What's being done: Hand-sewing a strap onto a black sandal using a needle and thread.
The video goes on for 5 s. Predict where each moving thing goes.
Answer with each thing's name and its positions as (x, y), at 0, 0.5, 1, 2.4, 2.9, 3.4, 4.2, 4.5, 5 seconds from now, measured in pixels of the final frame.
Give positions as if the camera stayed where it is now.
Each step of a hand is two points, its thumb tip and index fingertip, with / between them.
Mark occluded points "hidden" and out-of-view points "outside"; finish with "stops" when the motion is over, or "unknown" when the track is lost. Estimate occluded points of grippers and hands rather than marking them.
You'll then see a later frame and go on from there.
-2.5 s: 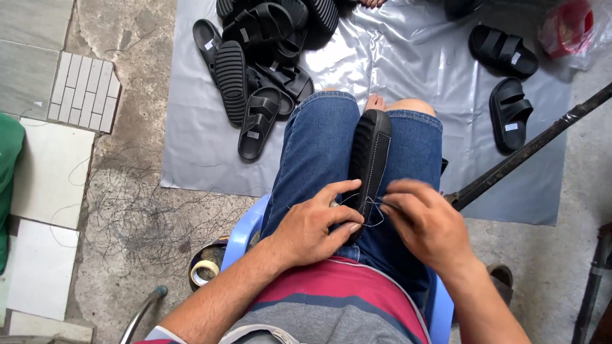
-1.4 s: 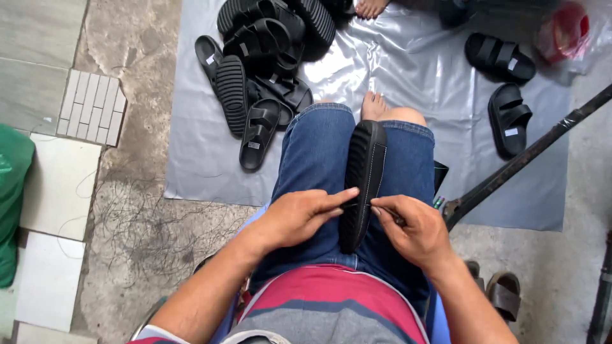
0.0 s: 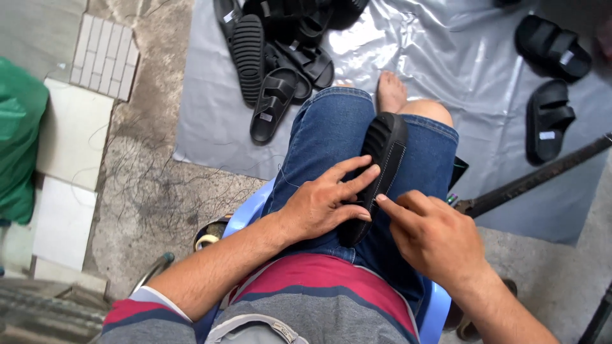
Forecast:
black sandal with white stitching: (376, 177) (365, 174) (369, 172) (365, 175) (366, 177) (370, 176) (364, 180) stops
sewing awl needle: hidden (364, 199) (364, 194) (361, 192) (390, 212) (423, 233) (395, 217) (384, 211) (388, 203)
thin sewing thread: hidden hidden hidden hidden (391, 212) (401, 215) (375, 212) (373, 210) (348, 202)
left hand: (368, 218)/(377, 171) (357, 217)/(364, 170) (358, 212)/(368, 167) (345, 204)/(369, 188) (357, 207)/(379, 186) (377, 213)/(381, 205) (346, 227)/(351, 224) (333, 211)/(348, 191) (323, 216)/(347, 199)
right hand: (394, 218)/(378, 198) (384, 207)/(370, 196) (377, 203)/(370, 193) (384, 215)/(373, 199) (444, 235)/(425, 191) (413, 254)/(419, 183) (551, 183)/(539, 196) (393, 217)/(390, 198) (376, 197)/(374, 189)

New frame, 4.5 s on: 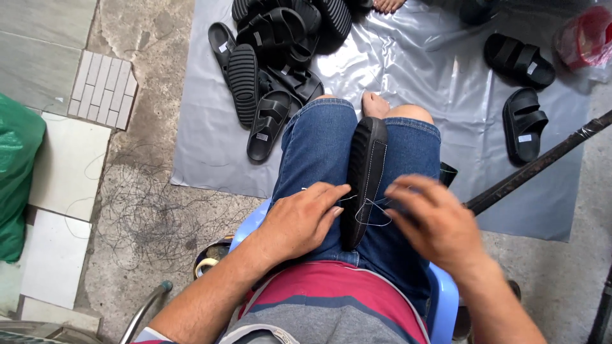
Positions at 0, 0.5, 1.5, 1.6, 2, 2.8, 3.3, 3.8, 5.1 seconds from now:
sewing awl needle: (384, 207) (387, 199) (371, 194) (369, 193) (369, 192) (367, 190) (366, 188) (363, 190) hidden
thin sewing thread: (374, 207) (351, 199) (379, 208) (379, 208) (379, 208) (357, 202) (345, 199) (354, 191) (367, 203)
left hand: (337, 209)/(350, 190) (331, 208)/(351, 191) (343, 202)/(351, 168) (359, 211)/(364, 162) (361, 211)/(364, 160) (365, 212)/(367, 160) (322, 209)/(323, 206) (350, 197)/(354, 176) (353, 216)/(357, 211)
right hand: (393, 213)/(389, 194) (375, 194)/(373, 187) (400, 208)/(375, 191) (398, 205)/(376, 192) (400, 204)/(375, 189) (387, 203)/(376, 192) (388, 201)/(375, 193) (383, 204)/(372, 188) (373, 216)/(371, 215)

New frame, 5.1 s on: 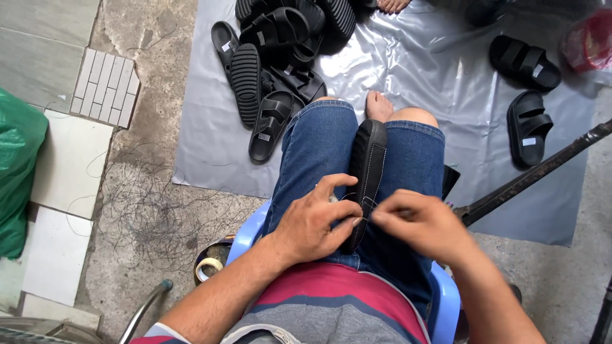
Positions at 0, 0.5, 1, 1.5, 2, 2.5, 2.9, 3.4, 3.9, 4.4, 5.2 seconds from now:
sewing awl needle: hidden (383, 201) (388, 198) (387, 205) (371, 193) (372, 190) (371, 191) (369, 191) (363, 187) (365, 189) (396, 200)
thin sewing thread: (369, 206) (372, 205) (351, 195) (372, 199) (353, 195) hidden hidden hidden hidden (341, 205) (375, 199)
left hand: (355, 220)/(359, 215) (334, 200)/(341, 192) (347, 219)/(355, 184) (325, 195)/(341, 187) (358, 209)/(362, 160) (360, 207)/(364, 156) (363, 207)/(367, 155) (364, 208)/(366, 156) (352, 199)/(353, 157) (312, 227)/(319, 222) (330, 193)/(368, 175)
right hand: (375, 220)/(372, 219) (386, 203)/(383, 193) (377, 193)/(375, 183) (386, 208)/(384, 200) (398, 203)/(380, 189) (403, 203)/(378, 189) (405, 210)/(377, 188) (392, 200)/(377, 192) (382, 198)/(376, 186) (387, 204)/(372, 193) (399, 217)/(370, 192)

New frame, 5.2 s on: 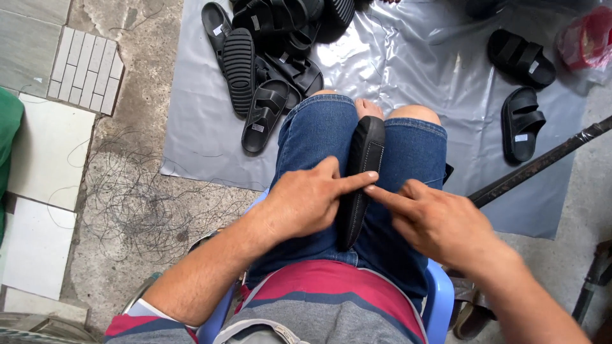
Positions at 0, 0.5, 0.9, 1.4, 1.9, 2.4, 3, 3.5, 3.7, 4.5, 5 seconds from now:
sewing awl needle: (399, 202) (420, 210) (381, 198) (385, 194) (389, 190) (390, 196) (374, 187) (374, 188) stops
thin sewing thread: (378, 200) (398, 196) (371, 199) (378, 199) (375, 184) (373, 194) (352, 190) hidden hidden hidden hidden
left hand: (332, 194)/(371, 175) (381, 202)/(382, 195) (362, 217)/(364, 209) (340, 209)/(353, 171) (337, 219)/(359, 196) (337, 203)/(352, 184) (363, 208)/(367, 150) (368, 207)/(372, 155) (373, 209)/(377, 158) (369, 216)/(367, 160) (339, 205)/(348, 207)
right hand: (401, 218)/(372, 192) (418, 230)/(409, 173) (380, 209)/(384, 209) (403, 202)/(411, 166) (380, 187)/(377, 179) (387, 204)/(384, 193) (405, 203)/(377, 183) (403, 205)/(380, 185) (400, 204)/(381, 187) (389, 205)/(381, 196) (390, 204)/(377, 189)

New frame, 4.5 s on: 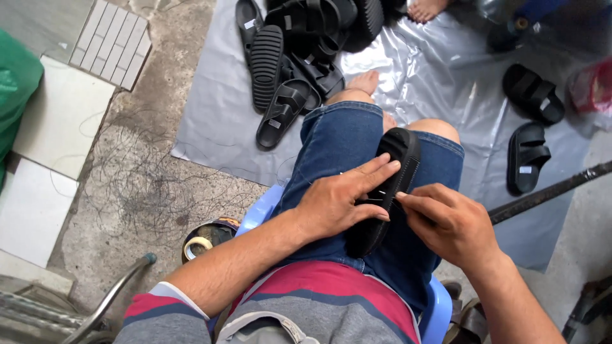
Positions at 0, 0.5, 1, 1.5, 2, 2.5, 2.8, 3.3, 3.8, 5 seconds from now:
sewing awl needle: (389, 194) (394, 195) (391, 194) (424, 204) (421, 194) (411, 198) (405, 200) (415, 196) (418, 192) (398, 190)
thin sewing thread: hidden hidden hidden (409, 203) (403, 200) (396, 207) (394, 204) (378, 190) (400, 197) (379, 190)
left hand: (390, 216)/(397, 162) (368, 200)/(375, 204) (381, 205)/(395, 183) (395, 208)/(404, 176) (391, 204)/(394, 197) (376, 214)/(382, 211) (362, 197)/(365, 188) (379, 217)/(385, 173) (326, 161)/(336, 164) (387, 207)/(404, 158)
right hand: (407, 210)/(401, 200) (411, 208)/(400, 191) (412, 209)/(397, 197) (457, 230)/(433, 203) (409, 203)/(406, 203) (522, 183)/(518, 181) (412, 204)/(411, 197) (402, 191)/(405, 184) (419, 214)/(421, 181) (421, 209)/(404, 187)

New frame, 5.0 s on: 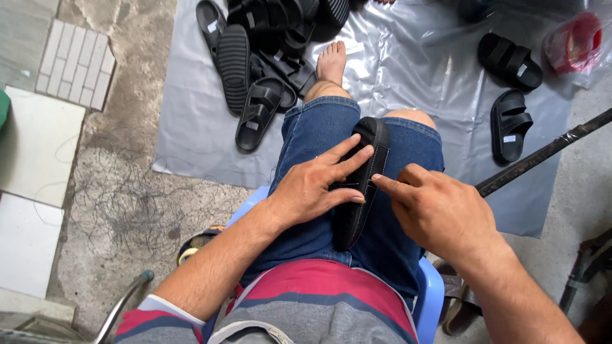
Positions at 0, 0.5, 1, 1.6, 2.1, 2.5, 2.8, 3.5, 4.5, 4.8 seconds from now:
sewing awl needle: (371, 182) (361, 176) (370, 177) (384, 179) (396, 181) (374, 188) (379, 182) (376, 188) (387, 185) (382, 182)
thin sewing thread: (350, 184) (348, 186) (346, 188) (368, 188) (387, 187) (369, 188) (371, 188) (371, 195) (375, 183) (385, 188)
left hand: (360, 200)/(371, 149) (353, 198)/(360, 147) (321, 196)/(325, 194) (341, 195)/(374, 165) (376, 192)/(377, 181) (361, 189)/(360, 194) (357, 209)/(362, 203) (336, 196)/(346, 170) (325, 186)/(335, 170) (265, 141)/(264, 122)
right hand: (394, 198)/(376, 177) (377, 182)/(365, 173) (389, 186)/(378, 179) (378, 193)/(371, 182) (430, 208)/(403, 175) (378, 190)/(374, 193) (386, 188)/(394, 188) (385, 192)/(384, 179) (396, 191)/(389, 182) (443, 200)/(427, 173)

